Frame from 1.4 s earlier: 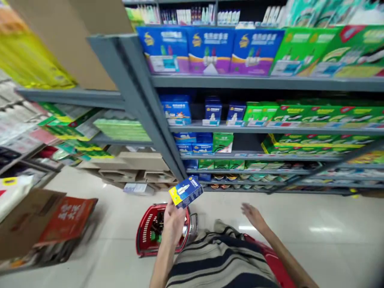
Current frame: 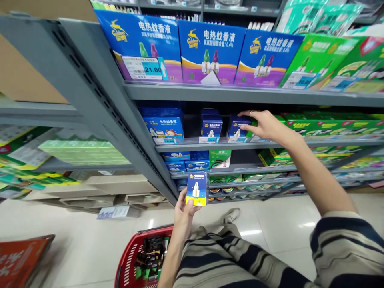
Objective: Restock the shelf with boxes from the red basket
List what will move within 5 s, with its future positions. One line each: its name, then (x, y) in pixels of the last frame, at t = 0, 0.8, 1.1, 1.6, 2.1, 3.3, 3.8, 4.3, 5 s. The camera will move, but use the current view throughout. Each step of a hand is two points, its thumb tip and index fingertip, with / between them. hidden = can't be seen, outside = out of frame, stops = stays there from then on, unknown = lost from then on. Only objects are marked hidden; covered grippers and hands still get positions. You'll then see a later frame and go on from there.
small blue and yellow repellent box: (196, 189) (198, 183) (199, 175) (195, 178) (195, 179) (197, 181) stops
small dark blue repellent box: (211, 130) (211, 130) (211, 130) (213, 127) (220, 114) (214, 124) (215, 122) (237, 116) (246, 112)
left hand: (192, 199)/(190, 189) (195, 194)/(189, 184) (196, 188)/(189, 175) (192, 191)/(186, 178) (193, 190)/(186, 179) (194, 193)/(187, 181) stops
right hand: (240, 127)/(235, 116) (241, 127)/(238, 112) (227, 130)/(222, 118) (215, 126)/(211, 113) (228, 105)/(226, 98) (217, 120)/(213, 107) (220, 122)/(216, 106) (249, 126)/(251, 105) (251, 122)/(250, 112)

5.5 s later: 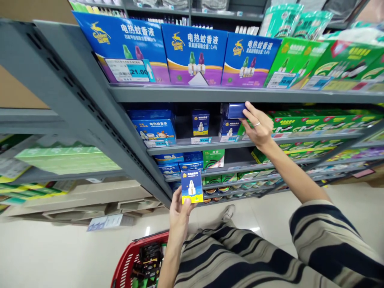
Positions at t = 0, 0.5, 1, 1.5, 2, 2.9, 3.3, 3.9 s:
right hand: (241, 120)/(239, 111) (241, 119)/(238, 110) (242, 116)/(239, 108) (246, 122)/(245, 112) (244, 121)/(244, 113) (235, 112)/(231, 111) (224, 120)/(227, 108) (227, 129)/(224, 110)

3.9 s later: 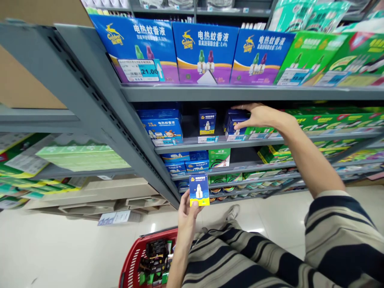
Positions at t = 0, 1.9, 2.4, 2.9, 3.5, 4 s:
small blue and yellow repellent box: (199, 190) (198, 192) (200, 191) (194, 159) (212, 123) (212, 124)
left hand: (196, 199)/(191, 190) (195, 202)/(191, 192) (197, 198)/(192, 189) (191, 172)/(184, 158) (207, 124)/(202, 111) (209, 112)/(203, 107)

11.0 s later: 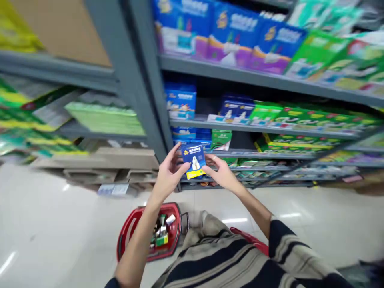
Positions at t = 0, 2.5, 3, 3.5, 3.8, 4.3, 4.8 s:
small navy and purple repellent box: (243, 113) (243, 113) (243, 113) (243, 113) (245, 112) (246, 110) (261, 100)
small blue and yellow repellent box: (194, 161) (241, 97) hidden hidden hidden hidden hidden
left hand: (189, 164)/(181, 143) (229, 107)/(228, 99) (229, 107)/(228, 98) (225, 104)/(215, 91) (233, 110)/(230, 88) (228, 116)/(224, 91) (230, 115)/(224, 90)
right hand: (202, 168)/(201, 156) (239, 90)/(237, 88) unknown

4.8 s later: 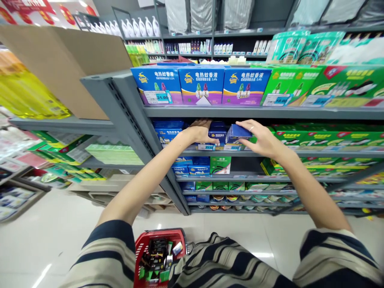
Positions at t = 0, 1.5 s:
left hand: (218, 143)/(213, 119) (212, 133)/(213, 125)
right hand: (240, 140)/(234, 122) (218, 136)/(214, 124)

